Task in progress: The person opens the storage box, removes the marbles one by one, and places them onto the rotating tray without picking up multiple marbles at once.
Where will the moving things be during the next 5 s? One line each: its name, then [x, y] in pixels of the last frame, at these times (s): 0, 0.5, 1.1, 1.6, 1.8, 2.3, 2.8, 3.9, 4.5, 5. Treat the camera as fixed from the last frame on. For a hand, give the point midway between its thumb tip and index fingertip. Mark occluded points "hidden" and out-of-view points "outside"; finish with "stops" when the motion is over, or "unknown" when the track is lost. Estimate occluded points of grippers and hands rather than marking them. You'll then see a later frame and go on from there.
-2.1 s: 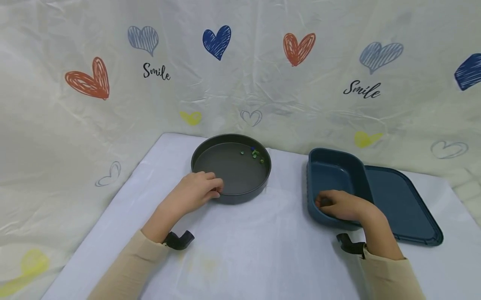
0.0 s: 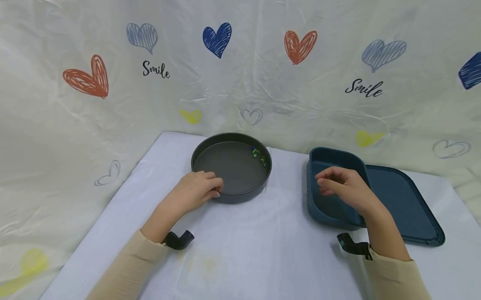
red marble: hidden [307, 184] [275, 180] [252, 170] [246, 166] [243, 157] [233, 165] hidden hidden hidden
right hand: [325, 181] [315, 183] [284, 179] [263, 169] [257, 164] [256, 149] [242, 163] [235, 175] [233, 183] [233, 185]

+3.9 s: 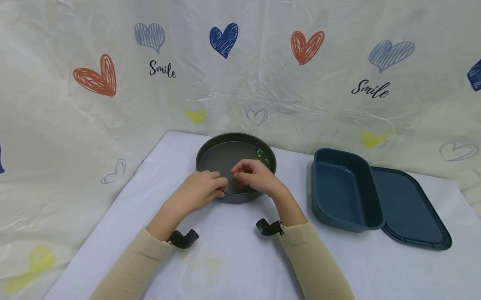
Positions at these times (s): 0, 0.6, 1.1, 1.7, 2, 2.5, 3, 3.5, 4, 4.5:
right hand: [240, 175] [239, 183] [238, 185] [237, 187] [237, 186] [240, 176] [304, 170] [326, 181] [324, 190] [323, 199]

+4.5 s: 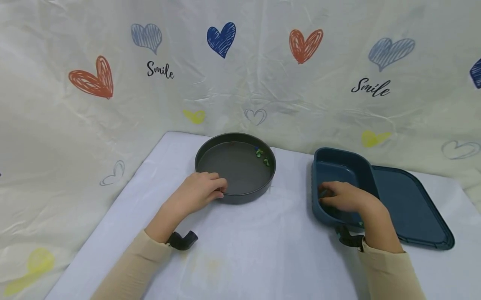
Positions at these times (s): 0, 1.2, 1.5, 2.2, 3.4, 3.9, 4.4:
right hand: [324, 199] [332, 204] [341, 201] [336, 212] [326, 196] [329, 181] [322, 174]

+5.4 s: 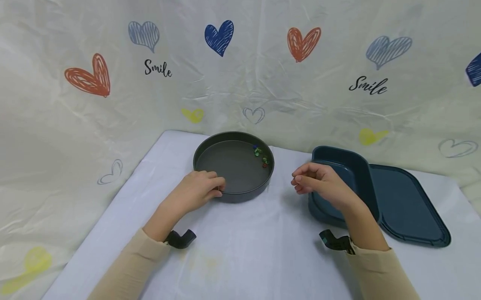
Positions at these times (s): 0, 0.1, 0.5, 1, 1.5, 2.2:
green glass marble: [293, 182] [292, 183] [289, 185] [272, 185] [255, 187] [234, 189]
right hand: [302, 179] [302, 180] [298, 182] [279, 183] [249, 179] [240, 190]

